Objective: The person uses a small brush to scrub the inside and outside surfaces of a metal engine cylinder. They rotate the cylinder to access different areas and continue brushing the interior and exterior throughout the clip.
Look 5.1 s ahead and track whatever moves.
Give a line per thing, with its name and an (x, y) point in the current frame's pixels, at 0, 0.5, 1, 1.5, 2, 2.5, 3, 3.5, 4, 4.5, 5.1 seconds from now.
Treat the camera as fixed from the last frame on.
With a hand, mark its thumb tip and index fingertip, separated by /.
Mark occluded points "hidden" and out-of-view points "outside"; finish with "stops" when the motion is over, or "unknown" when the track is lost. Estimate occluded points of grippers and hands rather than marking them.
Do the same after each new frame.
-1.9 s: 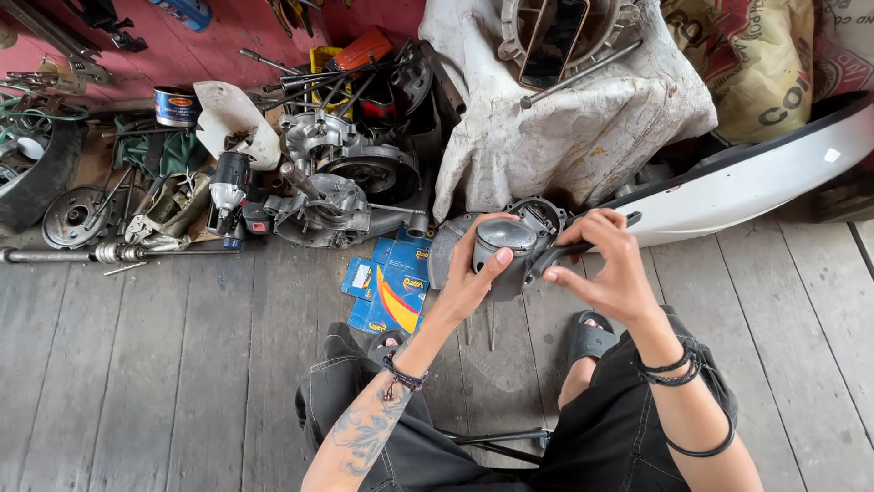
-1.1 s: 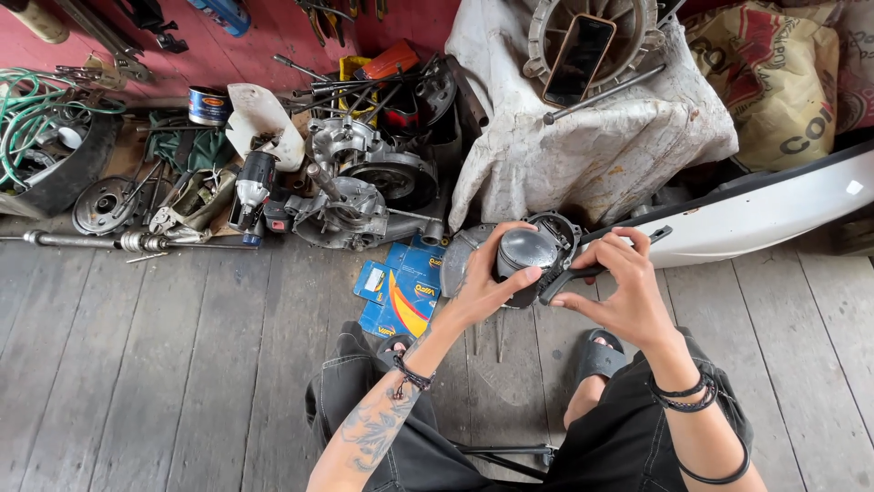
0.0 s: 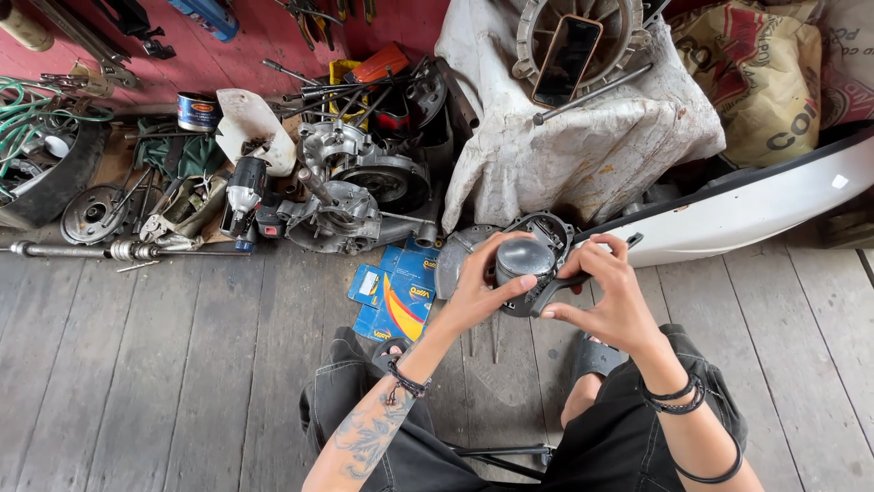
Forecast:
small dark gray brush: (584, 273) (585, 276) (595, 267) (585, 273) (583, 274) (593, 266) (590, 269) (577, 275) (571, 290) (569, 277) (580, 260)
left hand: (537, 278)/(534, 234) (528, 275)/(531, 230) (532, 276)/(528, 229) (530, 273)/(523, 226) (528, 273)/(521, 226) (527, 272)/(523, 230) (524, 264)/(518, 219) (534, 275)/(518, 228) (531, 280)/(522, 232) (533, 282)/(524, 235) (534, 288)/(527, 242)
right hand: (537, 315)/(561, 282) (541, 315)/(562, 281) (550, 301)/(573, 271) (542, 307)/(566, 276) (539, 309)/(562, 278) (550, 299)/(571, 269) (551, 291)/(569, 273) (552, 272)/(553, 271) (541, 286)/(548, 287) (544, 276)/(552, 278) (561, 257)/(569, 264)

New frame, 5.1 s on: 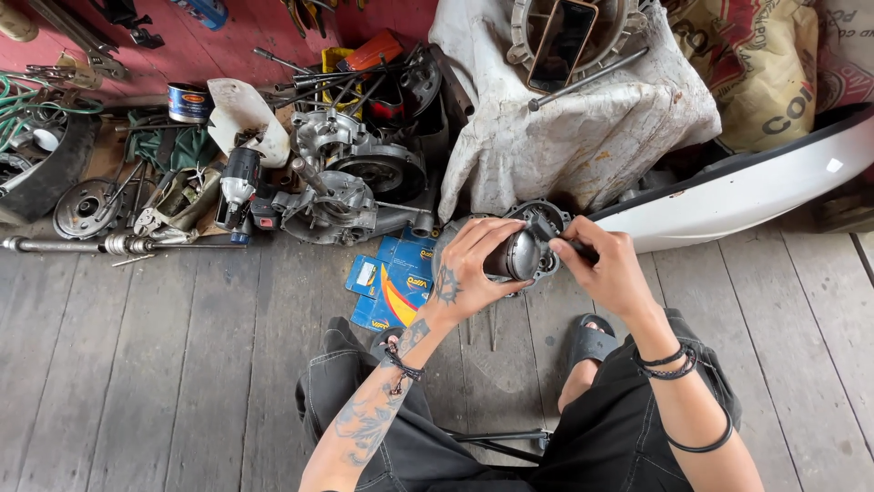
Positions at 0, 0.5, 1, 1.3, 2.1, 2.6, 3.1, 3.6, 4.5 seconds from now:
right hand: (557, 243)/(565, 250) (564, 240)/(572, 248) (560, 237)/(569, 248) (549, 254)/(557, 262) (549, 258)/(556, 264) (551, 259)/(557, 263) (558, 257)/(563, 264) (556, 254)/(564, 262) (563, 256)/(571, 261)

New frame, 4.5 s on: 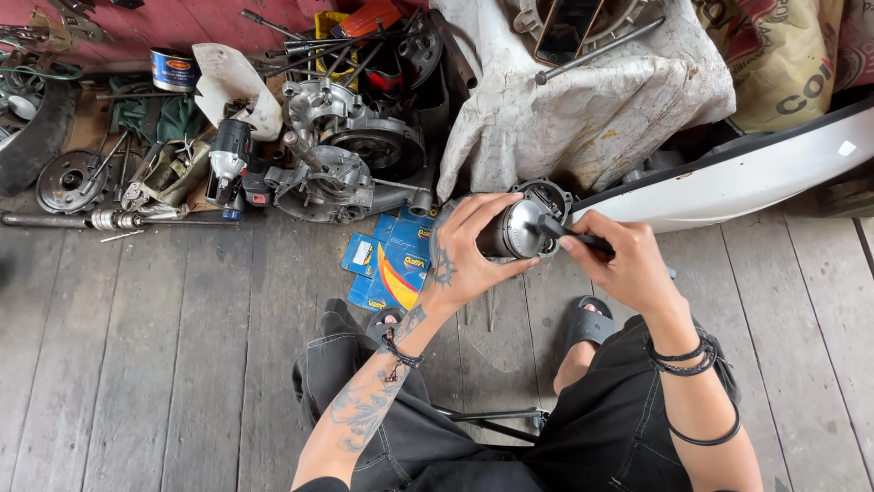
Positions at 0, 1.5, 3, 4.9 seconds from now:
silver metal piston: (515, 230) (523, 242) (520, 238) (526, 176)
small dark gray brush: (594, 242) (536, 272) (535, 265) (551, 151)
smartphone in orange case: (568, 25) (574, 12) (567, 5) (567, 5)
left hand: (537, 256)/(521, 196) (510, 208)/(548, 218) (506, 207)/(542, 218) (500, 145)/(548, 153)
right hand: (568, 240)/(576, 245) (567, 13)/outside (664, 246)/(657, 247) (469, 396)/(490, 390)

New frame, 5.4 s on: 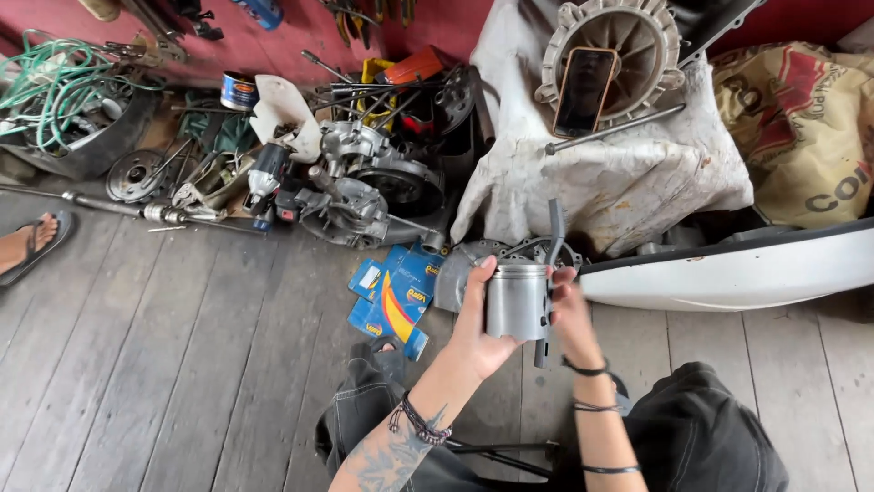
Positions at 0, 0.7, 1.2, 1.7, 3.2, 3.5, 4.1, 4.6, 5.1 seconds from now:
silver metal piston: (518, 301) (511, 314) (506, 281) (529, 279) (532, 282) (521, 273) (525, 277) (521, 278) (528, 281)
small dark gray brush: (550, 280) (539, 294) (601, 283) (602, 268) (604, 269) (584, 281) (593, 280) (600, 266) (607, 276)
left hand: (504, 249)/(534, 265) (513, 285)/(533, 293) (511, 243)/(522, 253) (559, 260)/(527, 250) (548, 249)/(539, 244) (538, 240)/(524, 232) (532, 270)/(537, 239) (525, 266)/(537, 239) (531, 267)/(545, 241)
right hand: (534, 292)/(531, 287) (533, 276)/(531, 280) (578, 281)/(587, 290) (565, 284)/(591, 273) (562, 287)/(589, 274) (543, 302)/(571, 283) (549, 308)/(578, 279) (553, 294)/(583, 270) (560, 302)/(591, 280)

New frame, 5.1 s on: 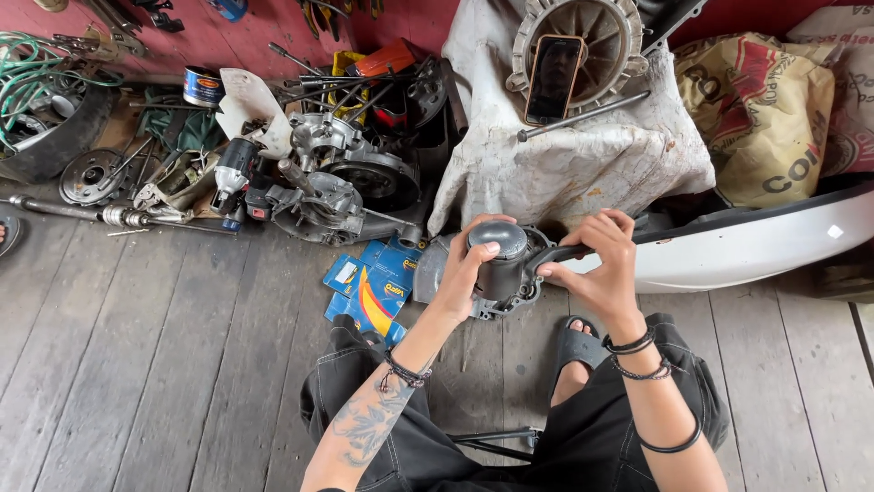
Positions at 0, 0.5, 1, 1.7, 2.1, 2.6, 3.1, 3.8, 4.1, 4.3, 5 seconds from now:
silver metal piston: (498, 258) (498, 259) (508, 270) (500, 264) (500, 274) (497, 271) (484, 268) (483, 276) stops
small dark gray brush: (576, 251) (560, 261) (552, 308) (560, 268) (553, 284) (571, 259) (559, 270) (543, 273) (539, 276) (535, 287) (535, 291)
left hand: (501, 243)/(515, 219) (499, 239)/(514, 220) (510, 246)/(525, 228) (502, 217)/(505, 232) (495, 234)/(494, 245) (489, 239)/(501, 238) (511, 281)/(494, 243) (491, 301)/(491, 247) stops
right hand: (530, 279)/(561, 257) (524, 280)/(550, 264) (529, 321)/(541, 309) (531, 264)/(543, 272) (523, 276)/(538, 279) (552, 252)/(548, 246) (539, 266)/(542, 267) (526, 273)/(530, 277) (524, 278)/(527, 282) (520, 284)/(524, 287) (517, 290)/(519, 296)

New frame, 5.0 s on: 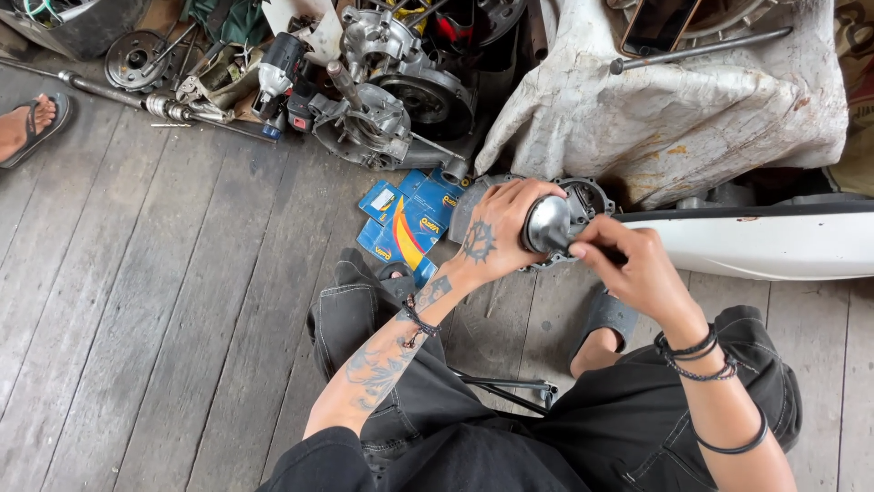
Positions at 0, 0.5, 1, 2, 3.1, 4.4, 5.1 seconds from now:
silver metal piston: (546, 224) (563, 217) (582, 225) (574, 218) (579, 223) (571, 217) (574, 215)
small dark gray brush: (599, 251) (610, 246) (631, 229) (620, 232) (634, 227) (626, 230) (615, 251)
left hand: (546, 251)/(562, 198) (561, 241)/(584, 189) (583, 252)/(604, 196) (567, 248)/(592, 190) stops
right hand: (579, 246)/(580, 254) (591, 242)/(594, 247) (639, 215)/(630, 241) (614, 229)/(614, 229) (625, 221)/(627, 232) (617, 226)/(624, 234) (603, 237)/(605, 245)

